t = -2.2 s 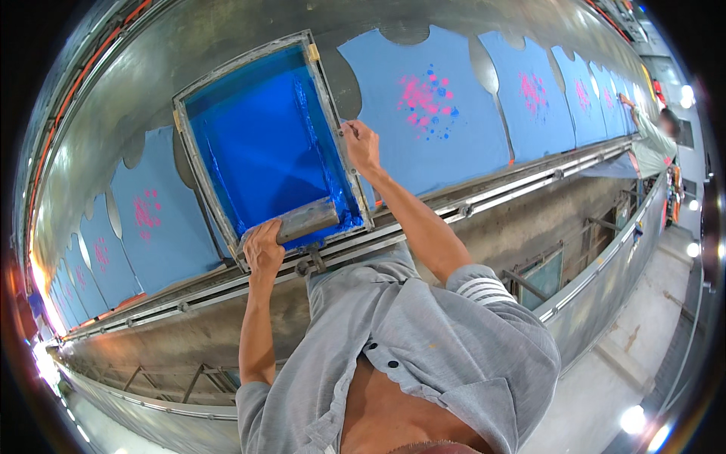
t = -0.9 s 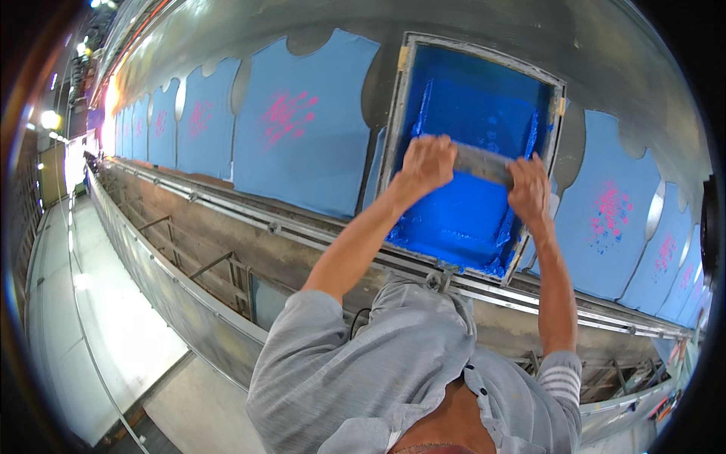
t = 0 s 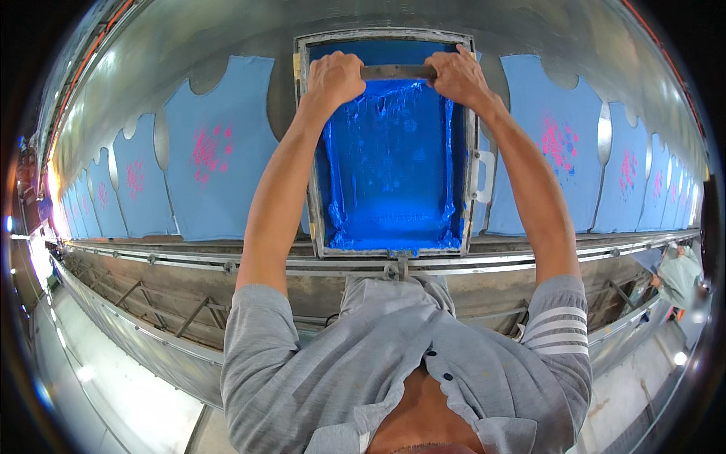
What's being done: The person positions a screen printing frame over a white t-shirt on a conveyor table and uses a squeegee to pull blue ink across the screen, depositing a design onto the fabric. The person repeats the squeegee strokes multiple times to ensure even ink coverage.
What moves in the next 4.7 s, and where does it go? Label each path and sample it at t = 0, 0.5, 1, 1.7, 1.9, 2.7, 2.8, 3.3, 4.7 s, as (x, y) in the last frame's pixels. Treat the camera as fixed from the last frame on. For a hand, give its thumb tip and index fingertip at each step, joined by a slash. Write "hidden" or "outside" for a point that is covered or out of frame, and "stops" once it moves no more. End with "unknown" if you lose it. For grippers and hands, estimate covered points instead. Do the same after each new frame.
metal screen printing frame with blue mesh: (389, 145) (389, 145) (389, 145) (389, 145) (389, 145) (232, 154) (231, 154) (225, 160) (225, 160)
squeegee: (392, 73) (395, 205) (393, 215) (386, 117) (389, 214) (237, 226) (233, 226) (232, 219) (219, 163)
left hand: (352, 81)/(358, 74) (358, 211)/(367, 194) (381, 222)/(386, 210) (368, 124)/(381, 110) (375, 224)/(385, 202) (219, 233)/(225, 219) (217, 232)/(224, 219) (217, 224)/(223, 213) (196, 172)/(204, 160)
right hand: (437, 76)/(429, 69) (437, 207)/(429, 199) (476, 146)/(487, 136) (477, 149)/(482, 144) (481, 143)/(485, 138) (294, 144)/(302, 142) (291, 144)/(299, 142) (254, 160)/(260, 155) (242, 160)/(243, 156)

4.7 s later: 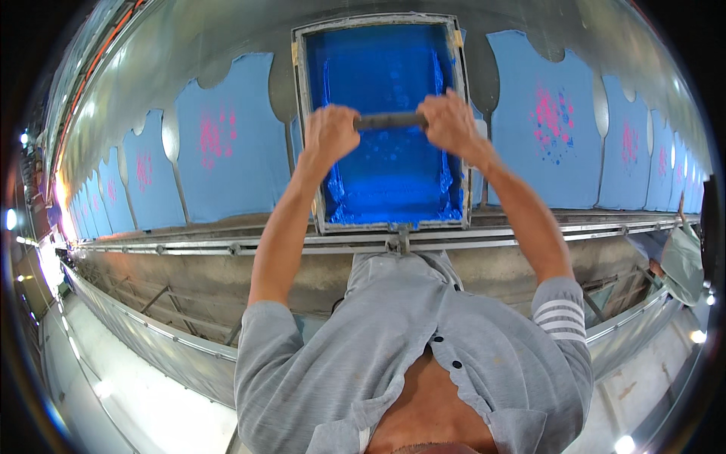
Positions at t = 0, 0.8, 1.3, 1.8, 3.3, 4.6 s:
metal screen printing frame with blue mesh: (383, 120) (383, 120) (383, 120) (383, 120) (257, 145) (244, 151)
squeegee: (388, 120) (393, 189) (385, 166) (381, 102) (259, 214) (256, 195)
left hand: (348, 128)/(356, 116) (361, 196)/(365, 182) (368, 168)/(379, 158) (364, 107)/(376, 97) (253, 216)/(257, 205) (229, 205)/(237, 195)
right hand: (425, 120)/(426, 117) (424, 196)/(427, 183) (471, 122)/(475, 117) (475, 119)/(479, 118) (320, 123)/(326, 117) (286, 195)/(281, 190)

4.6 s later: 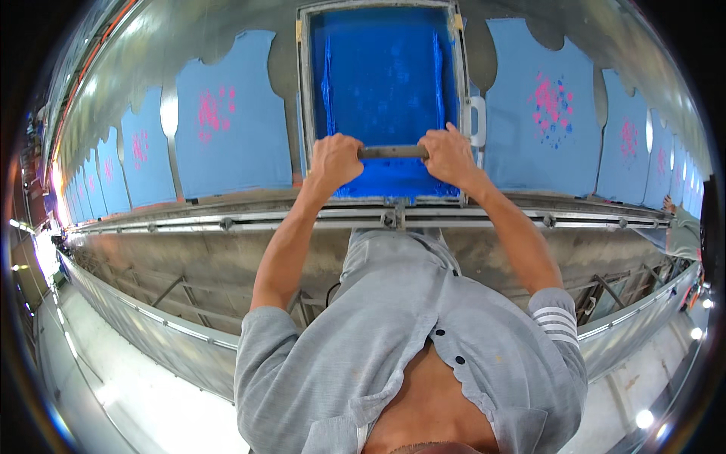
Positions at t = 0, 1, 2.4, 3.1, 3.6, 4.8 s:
metal screen printing frame with blue mesh: (385, 98) (385, 98) (383, 94) (246, 114) (241, 118) (225, 122)
squeegee: (390, 151) (388, 160) (376, 181) (185, 150) (232, 164) (231, 171)
left hand: (350, 159)/(358, 149) (354, 170)/(360, 153) (368, 189)/(374, 169) (191, 169)/(191, 168) (226, 178)/(227, 169) (214, 183)/(216, 169)
right hand: (431, 155)/(425, 149) (420, 172)/(422, 155) (473, 85)/(474, 86) (307, 98)/(309, 97) (300, 94)/(306, 92) (254, 171)/(250, 167)

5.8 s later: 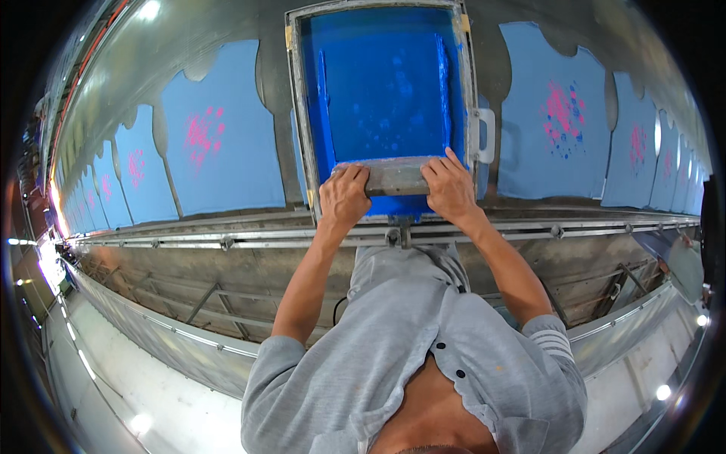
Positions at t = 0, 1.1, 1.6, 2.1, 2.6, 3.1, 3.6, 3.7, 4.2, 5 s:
metal screen printing frame with blue mesh: (383, 109) (383, 109) (362, 107) (225, 133) (229, 135) (221, 139) stops
squeegee: (392, 177) (381, 88) (361, 201) (238, 212) (233, 181) (213, 78) (227, 196) (228, 193) (207, 92) (221, 190)
left hand: (357, 183)/(366, 168) (362, 90)/(373, 81) (352, 207)/(359, 188) (220, 219)/(227, 207) (215, 187)/(221, 176) (190, 93)/(198, 85) (209, 203)/(213, 191) (209, 204)/(213, 191) (185, 105)/(193, 95) (211, 196)/(214, 185)
right hand: (433, 182)/(426, 173) (481, 107)/(483, 106) (466, 96)/(465, 95) (284, 118)/(290, 117) (283, 113)/(292, 110) (239, 65)/(237, 63) (254, 195)/(247, 190) (253, 196)/(247, 191) (232, 78)/(228, 76) (226, 194)/(229, 167)

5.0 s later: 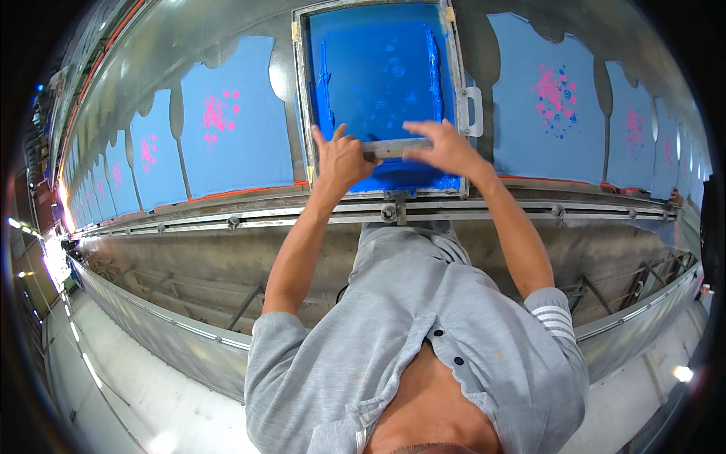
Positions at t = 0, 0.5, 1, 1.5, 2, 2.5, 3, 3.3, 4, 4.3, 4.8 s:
metal screen printing frame with blue mesh: (382, 95) (382, 95) (382, 95) (320, 96) (237, 116) (232, 122) stops
squeegee: (385, 150) (377, 85) (384, 125) (314, 178) (236, 185) (230, 141) (226, 81) (227, 162) (218, 78) (224, 110) (224, 170)
left hand: (357, 157)/(362, 145) (365, 88)/(372, 84) (371, 136)/(385, 115) (305, 186)/(312, 169) (223, 189)/(232, 181) (219, 144)/(223, 140) (208, 94)/(214, 84) (212, 169)/(213, 159) (198, 88)/(201, 85) (207, 123)/(209, 116) (213, 176)/(216, 170)
right hand: (407, 152)/(410, 123) (470, 97)/(472, 97) (473, 90)/(478, 93) (408, 77)/(407, 77) (287, 100)/(292, 98) (242, 107)/(253, 95) (246, 72)/(243, 69) (249, 159)/(244, 156) (240, 68)/(237, 65) (246, 102)/(240, 98) (232, 172)/(238, 152)

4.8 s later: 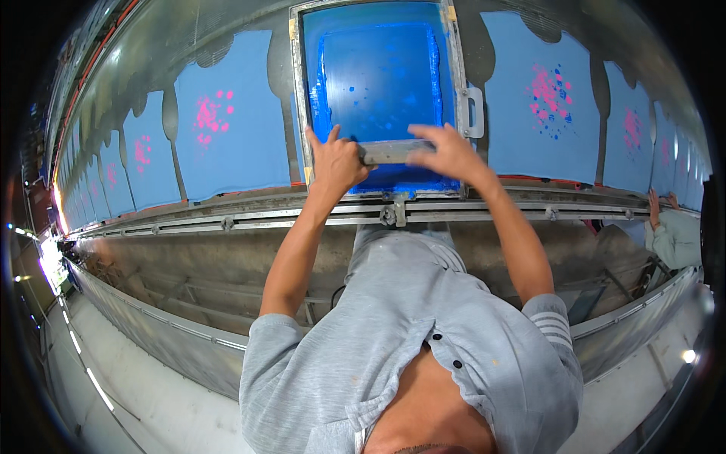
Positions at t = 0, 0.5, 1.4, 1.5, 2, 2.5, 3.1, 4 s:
metal screen printing frame with blue mesh: (380, 98) (380, 98) (368, 91) (330, 91) (252, 118) (235, 124) stops
squeegee: (385, 152) (377, 100) (362, 177) (323, 175) (231, 187) (230, 176) (223, 101) (217, 92)
left hand: (354, 159)/(357, 151) (364, 101)/(366, 101) (353, 188)/(360, 165) (312, 188)/(320, 165) (226, 193)/(230, 182) (222, 182)/(229, 172) (204, 113)/(205, 109) (195, 106)/(201, 96)
right hand: (412, 156)/(416, 134) (471, 93)/(473, 93) (462, 78)/(462, 77) (418, 77)/(420, 75) (304, 99)/(310, 98) (249, 113)/(257, 106) (250, 91)/(241, 87) (242, 82)/(239, 80)

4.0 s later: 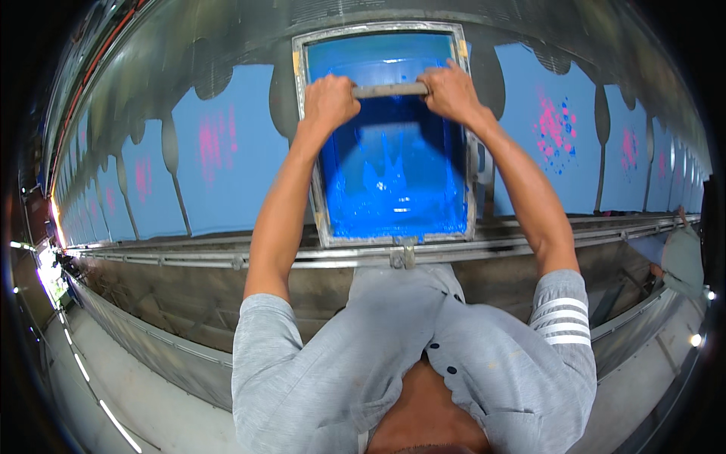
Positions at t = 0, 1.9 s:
squeegee: (387, 90) (393, 205)
left hand: (345, 98)/(351, 88) (374, 200)/(383, 180)
right hand: (433, 89)/(422, 84) (478, 127)/(481, 126)

